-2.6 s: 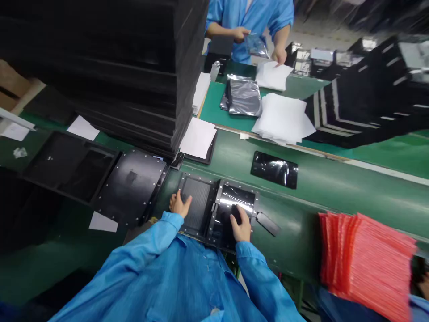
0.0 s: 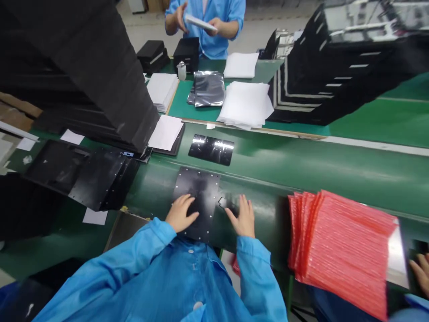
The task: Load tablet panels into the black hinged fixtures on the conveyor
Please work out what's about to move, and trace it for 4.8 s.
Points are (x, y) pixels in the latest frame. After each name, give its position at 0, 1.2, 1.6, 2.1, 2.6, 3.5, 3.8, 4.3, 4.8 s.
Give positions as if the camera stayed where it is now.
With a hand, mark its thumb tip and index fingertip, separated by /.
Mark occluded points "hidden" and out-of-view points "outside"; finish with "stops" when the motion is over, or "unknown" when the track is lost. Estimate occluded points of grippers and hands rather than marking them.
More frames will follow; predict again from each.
black fixture cover plate: (196, 203) (176, 193) (158, 188) (154, 191) stops
glossy black tablet panel: hidden (197, 200) (170, 202) (64, 166) (72, 171) stops
glossy black tablet panel: (211, 149) (211, 149) (211, 149) (211, 149) (211, 149) (207, 191) (206, 208) (204, 203) (195, 204)
left hand: (195, 213)/(194, 198) (171, 215)/(172, 190) (146, 200)/(143, 185) (60, 183)/(63, 170) (79, 174)/(81, 174) (142, 216)/(147, 214) (146, 211)/(151, 210) (164, 223)/(169, 205) (182, 191)/(180, 178)
right hand: (227, 209)/(234, 199) (208, 211)/(205, 202) (173, 199)/(181, 199) (137, 187)/(143, 187) unknown

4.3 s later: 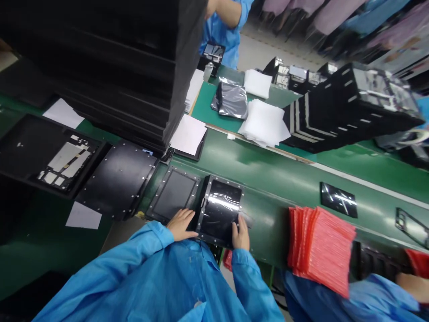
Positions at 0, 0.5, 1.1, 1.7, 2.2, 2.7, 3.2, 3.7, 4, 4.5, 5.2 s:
black fixture cover plate: (174, 195) (174, 195) (174, 195) (174, 195) (183, 200) (222, 217) (227, 217) (226, 211) (226, 211) hidden hidden
black fixture cover plate: (118, 180) (118, 180) (118, 180) (118, 180) (118, 180) (118, 180) (118, 180) (129, 178) (133, 187) (212, 214) (218, 212)
left hand: (196, 234)/(196, 214) (210, 200)/(205, 185) (220, 219)/(220, 207) (213, 245)/(218, 236) (175, 201)/(168, 189) (235, 253)/(233, 235) (231, 256)/(230, 240) (120, 172)/(115, 164) (117, 195)/(104, 188) (197, 207)/(194, 199) (240, 235)/(234, 213)
right hand: (232, 221)/(236, 214) (236, 214)/(237, 202) (242, 190)/(239, 185) (228, 196)/(223, 189) (231, 238)/(228, 231) (235, 223)/(224, 216) (256, 215)/(245, 212) (221, 213)/(214, 211) (152, 196)/(155, 192) (229, 235)/(226, 230) (242, 232)/(241, 219)

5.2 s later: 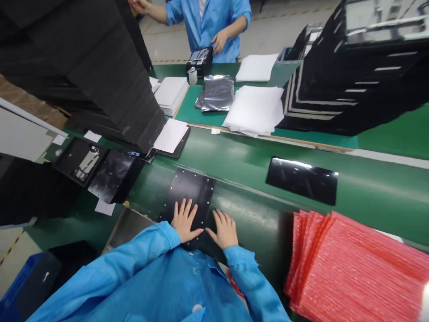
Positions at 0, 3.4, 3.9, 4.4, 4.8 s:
black fixture cover plate: (188, 206) (149, 191) stops
glossy black tablet panel: hidden (98, 164) (88, 165) stops
glossy black tablet panel: hidden (238, 161) (238, 161) (235, 161) (242, 193)
left hand: (201, 229)/(197, 206) (86, 160)/(86, 160) (125, 195)/(132, 195) (154, 238)/(160, 233) (158, 233)/(164, 228)

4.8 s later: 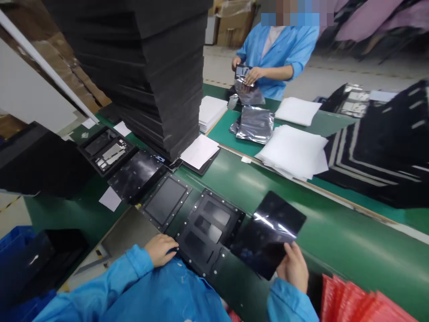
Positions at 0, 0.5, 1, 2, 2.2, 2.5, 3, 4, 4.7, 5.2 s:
black fixture cover plate: (166, 201) (166, 201) (166, 201) (166, 201) (166, 201) (166, 201) (168, 197) (210, 237) (204, 218) hidden
black fixture cover plate: (136, 175) (136, 175) (136, 175) (136, 175) (136, 175) (136, 175) (136, 175) (136, 175) (141, 174) (158, 196)
glossy black tablet panel: (269, 234) (215, 235) (214, 233) (210, 230) (208, 230) (213, 234) (211, 234) hidden hidden hidden
left hand: (173, 252)/(178, 247) (151, 221)/(156, 220) (180, 243)/(188, 218) (195, 246)/(203, 236) (185, 261)/(195, 262) (189, 262)/(196, 265) (161, 201)/(163, 191) (202, 271)/(210, 247) (131, 170)/(126, 164) (145, 187)/(145, 183)
right hand: (279, 241)/(282, 239) (220, 233)/(228, 234) (210, 267)/(220, 263) (236, 213)/(242, 207) (227, 212)/(226, 204) (217, 212)/(213, 205) (191, 266)/(194, 247) (231, 241)/(226, 238) (183, 217)/(189, 216) (155, 194)/(163, 197)

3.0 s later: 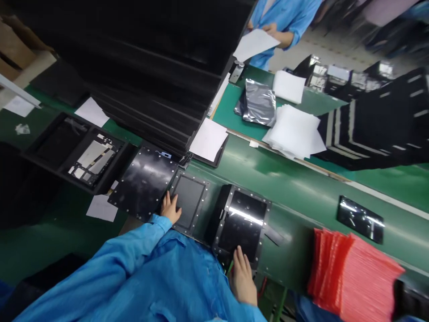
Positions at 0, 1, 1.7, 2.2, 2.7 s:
black fixture cover plate: (186, 200) (257, 239) (254, 226) hidden hidden
black fixture cover plate: (144, 182) (144, 182) (149, 183) (181, 206) (250, 239)
left hand: (179, 207)/(177, 194) (254, 270)/(254, 246) (136, 183)/(125, 175) (163, 201)/(157, 193) (243, 225)/(241, 211)
right hand: (232, 264)/(229, 244) (282, 240)/(266, 233) (233, 231)/(228, 223) (185, 209)/(189, 206) unknown

